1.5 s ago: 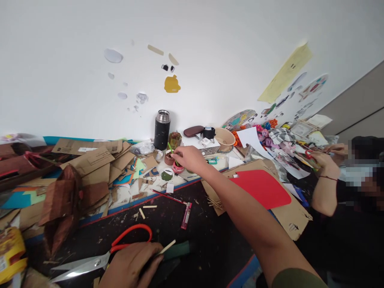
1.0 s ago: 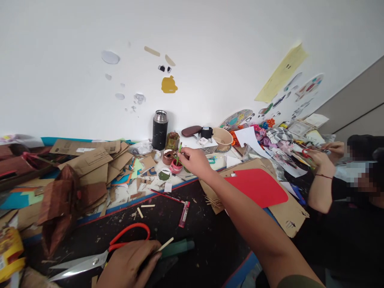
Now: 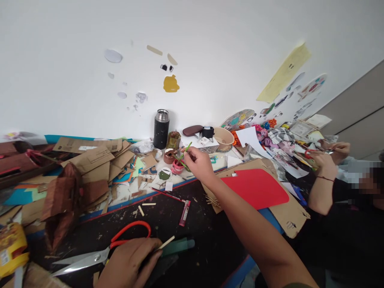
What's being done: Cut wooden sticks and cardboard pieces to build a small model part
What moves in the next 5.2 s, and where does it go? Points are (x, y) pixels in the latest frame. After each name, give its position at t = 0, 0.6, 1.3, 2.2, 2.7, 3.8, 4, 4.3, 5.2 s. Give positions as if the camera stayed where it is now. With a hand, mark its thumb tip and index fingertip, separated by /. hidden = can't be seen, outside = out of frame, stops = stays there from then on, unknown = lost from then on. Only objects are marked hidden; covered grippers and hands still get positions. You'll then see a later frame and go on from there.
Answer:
green-handled paintbrush: (182, 153) (183, 153) (188, 156) (192, 155) (203, 151) (205, 158) stops
right hand: (184, 154)/(181, 153) (184, 155)/(182, 154) (183, 158)/(184, 159) (188, 155)/(186, 158) (197, 149)/(193, 155) (199, 157)/(196, 161) stops

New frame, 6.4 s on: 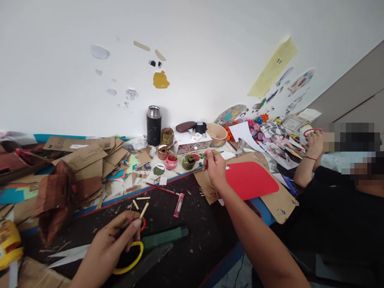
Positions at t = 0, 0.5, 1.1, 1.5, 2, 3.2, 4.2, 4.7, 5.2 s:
green-handled paintbrush: (210, 156) (215, 163) (176, 180) (175, 178) (175, 177) (168, 184) (168, 184) (167, 184) (173, 179)
thin wooden stick: (144, 211) (129, 198) (129, 196) (133, 201) (135, 202) (134, 204) (134, 207) (136, 209) (137, 205)
left hand: (142, 220)/(140, 230) (133, 206)/(132, 213) (133, 205)/(129, 211) (137, 208)/(133, 216) (138, 208)/(136, 221) (140, 210)/(130, 219) (144, 212)/(130, 225) (146, 214)/(132, 227) (143, 214)/(131, 223)
right hand: (207, 149)/(203, 158) (225, 153)/(217, 163) (177, 171)/(171, 183) (177, 169)/(171, 180) (180, 168)/(173, 179) (175, 172)/(169, 184) (173, 173)/(167, 185) (172, 174)/(167, 186) (181, 167)/(175, 178)

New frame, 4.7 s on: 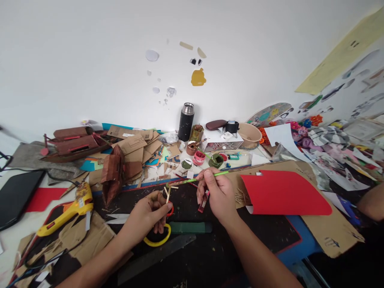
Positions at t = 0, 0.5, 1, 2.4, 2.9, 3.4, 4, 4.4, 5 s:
green-handled paintbrush: (199, 178) (205, 175) (205, 178) (204, 179) (203, 176) (201, 179) (201, 179) (199, 180) (188, 184)
thin wooden stick: (169, 194) (169, 191) (167, 191) (166, 189) (168, 190) (168, 190) (168, 190) (168, 190) (163, 188)
left hand: (177, 201)/(163, 209) (175, 201)/(163, 206) (173, 199)/(163, 205) (172, 196)/(162, 204) (173, 198)/(164, 209) (173, 199)/(164, 210) (172, 199)/(164, 210) (172, 198)/(164, 211) (169, 197)/(161, 203)
right hand: (205, 169)/(198, 180) (215, 164)/(206, 174) (215, 166)/(206, 178) (216, 167)/(206, 178) (212, 167)/(202, 178) (210, 168)/(201, 179) (211, 168)/(202, 179) (209, 169)/(200, 180) (183, 184)/(179, 187)

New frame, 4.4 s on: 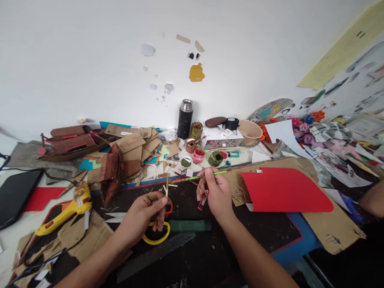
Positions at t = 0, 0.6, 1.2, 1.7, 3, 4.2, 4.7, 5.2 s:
green-handled paintbrush: (198, 178) (187, 182) (175, 192) (179, 188) (181, 189) (184, 189) (184, 186) (188, 186)
thin wooden stick: (167, 188) (162, 186) (158, 188) (161, 185) (164, 193) (152, 183) stops
left hand: (171, 197)/(163, 209) (167, 195)/(159, 201) (166, 198)/(161, 208) (157, 188)/(152, 195) (156, 194)/(155, 194) (145, 177)/(141, 181) (144, 179)/(141, 181) (144, 181)/(140, 182)
right hand: (207, 167)/(199, 178) (181, 183)/(178, 185) (163, 195)/(159, 197) (170, 191)/(168, 195) (174, 194)/(173, 195) (183, 187)/(173, 194) (185, 184)/(175, 193) (188, 183)/(179, 192)

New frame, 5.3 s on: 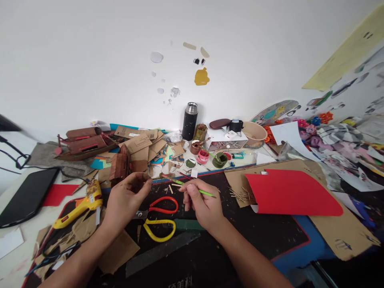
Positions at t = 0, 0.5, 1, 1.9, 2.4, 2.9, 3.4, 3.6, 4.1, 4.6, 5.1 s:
green-handled paintbrush: (190, 186) (192, 187) (190, 189) (188, 191) (185, 192) (180, 195) (187, 192) (196, 188) (191, 189) stops
right hand: (190, 184)/(180, 193) (193, 183)/(183, 192) (190, 187)/(180, 195) (189, 191)/(180, 198) (185, 193)/(177, 200) (179, 196)/(171, 202) (187, 193)/(178, 200) (198, 186)/(189, 194) (193, 186)/(184, 196) stops

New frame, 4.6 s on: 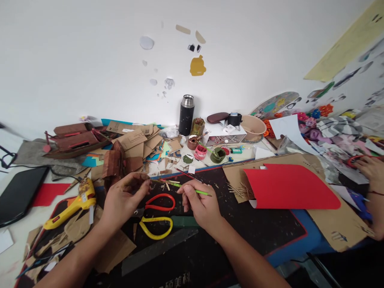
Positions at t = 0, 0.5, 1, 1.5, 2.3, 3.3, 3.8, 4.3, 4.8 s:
green-handled paintbrush: (186, 188) (185, 187) (178, 193) (175, 193) (179, 193) (178, 192) (178, 193) (180, 192) (190, 189)
left hand: (152, 182)/(147, 182) (150, 175)/(144, 178) (148, 174)/(144, 179) (148, 174)/(144, 180) (146, 173)/(143, 178) (147, 173)/(143, 178) (148, 174)/(144, 179) (148, 174)/(144, 179) (146, 178)/(141, 180)
right hand: (186, 185)/(178, 194) (187, 184)/(179, 194) (178, 191)/(171, 200) (175, 192)/(168, 202) (178, 191)/(171, 201) (180, 189)/(173, 199) (179, 189)/(172, 199) (181, 189)/(174, 198) (191, 182)/(184, 194)

